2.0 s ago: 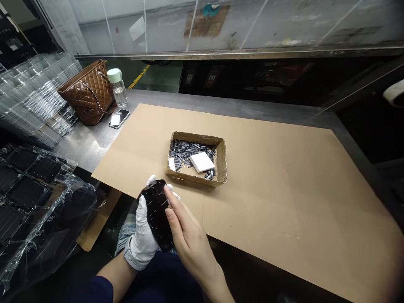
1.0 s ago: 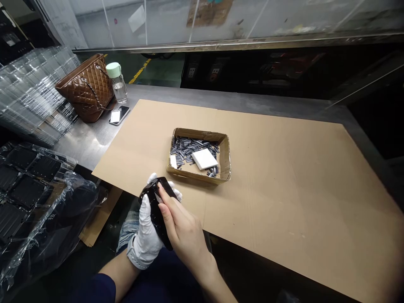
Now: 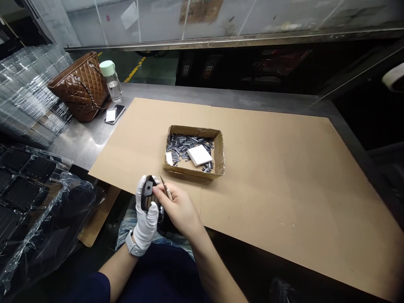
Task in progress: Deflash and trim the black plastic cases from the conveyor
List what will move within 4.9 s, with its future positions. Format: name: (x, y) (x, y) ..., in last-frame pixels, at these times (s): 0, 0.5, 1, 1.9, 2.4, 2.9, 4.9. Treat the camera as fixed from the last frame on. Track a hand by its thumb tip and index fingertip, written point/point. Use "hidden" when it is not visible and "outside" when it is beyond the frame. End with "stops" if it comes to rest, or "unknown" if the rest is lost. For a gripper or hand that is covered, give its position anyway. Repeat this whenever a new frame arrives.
black ribbed plastic case: (150, 196) (150, 201) (152, 205) (175, 226) (164, 223) (153, 204) (146, 184)
white utility knife: (169, 193) (188, 186) (188, 187) (195, 191) stops
white sponge block: (199, 155) (199, 155) (199, 155) (199, 155) (199, 155) (192, 152) (171, 187)
left hand: (157, 199)/(144, 180) (130, 178)/(143, 169) (140, 180)/(158, 179) (177, 235)/(173, 230) (171, 229)/(177, 232) (153, 209)/(159, 199) (133, 180)/(143, 173)
right hand: (153, 187)/(153, 197) (172, 180)/(172, 185) (187, 184)/(183, 191) (193, 229)/(189, 212) (187, 211)/(178, 199) (186, 160)/(189, 150) (169, 197)/(171, 184)

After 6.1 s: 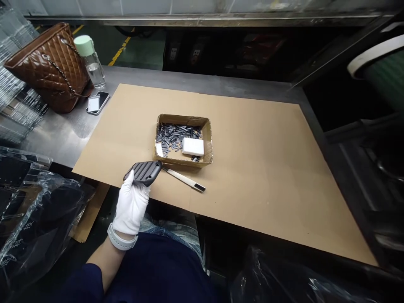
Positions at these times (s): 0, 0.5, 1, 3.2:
black ribbed plastic case: (144, 173) hidden hidden (119, 226)
orange air blow gun: hidden hidden (141, 236) (208, 264)

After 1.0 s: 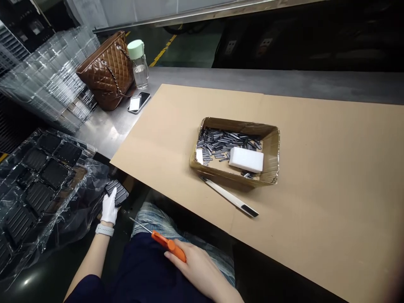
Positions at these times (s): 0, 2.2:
orange air blow gun: (165, 242) outside
right hand: (168, 247)/(170, 252) outside

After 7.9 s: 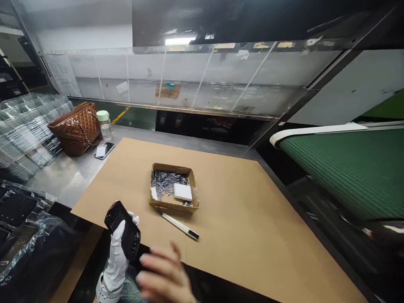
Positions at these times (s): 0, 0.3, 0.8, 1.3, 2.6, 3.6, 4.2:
black ribbed plastic case: hidden (126, 238) (133, 242) (134, 248) (137, 249) (136, 245) (134, 249)
white utility knife: (180, 226) (177, 223) (157, 247) (147, 243) (147, 243) hidden (139, 245)
right hand: (145, 272)/(139, 262) (171, 210)/(169, 207) (150, 242)/(144, 223) (143, 244)/(136, 226) (144, 246)/(140, 228) (148, 228)/(146, 209) (137, 243)/(129, 221)

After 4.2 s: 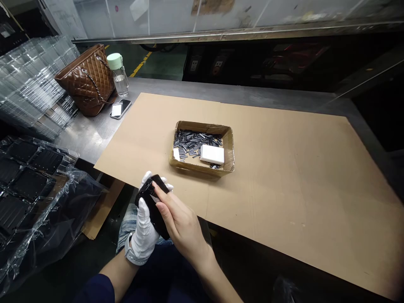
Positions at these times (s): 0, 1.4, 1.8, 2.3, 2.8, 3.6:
black ribbed plastic case: (155, 207) (141, 194) (144, 196) (156, 204) (161, 211) (164, 208)
white utility knife: (162, 206) (213, 192) stops
white sponge block: (212, 154) (212, 154) (212, 154) (210, 154) (177, 200) (179, 196)
left hand: (136, 197)/(149, 184) (122, 174)/(138, 165) (131, 179)/(142, 171) (153, 191)/(154, 185) (166, 206)/(168, 210) (167, 209)/(169, 210)
right hand: (159, 203)/(150, 182) (193, 180)/(192, 170) (194, 182)/(191, 171) (205, 161)/(204, 151) (182, 211)/(171, 200) (171, 207)/(166, 196)

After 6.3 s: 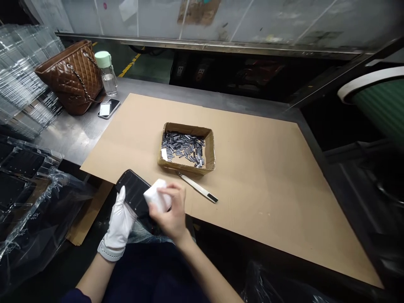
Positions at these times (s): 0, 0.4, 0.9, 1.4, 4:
black ribbed plastic case: (137, 197) (142, 209) (164, 239) (112, 208) hidden
white sponge block: (158, 196) (183, 151) stops
orange air blow gun: hidden hidden outside hidden (145, 228)
left hand: (124, 187)/(132, 179) (129, 197)/(132, 189) (161, 221)/(166, 218) (116, 210)/(117, 207) unknown
right hand: (153, 198)/(157, 188) (225, 176)/(230, 169) outside unknown

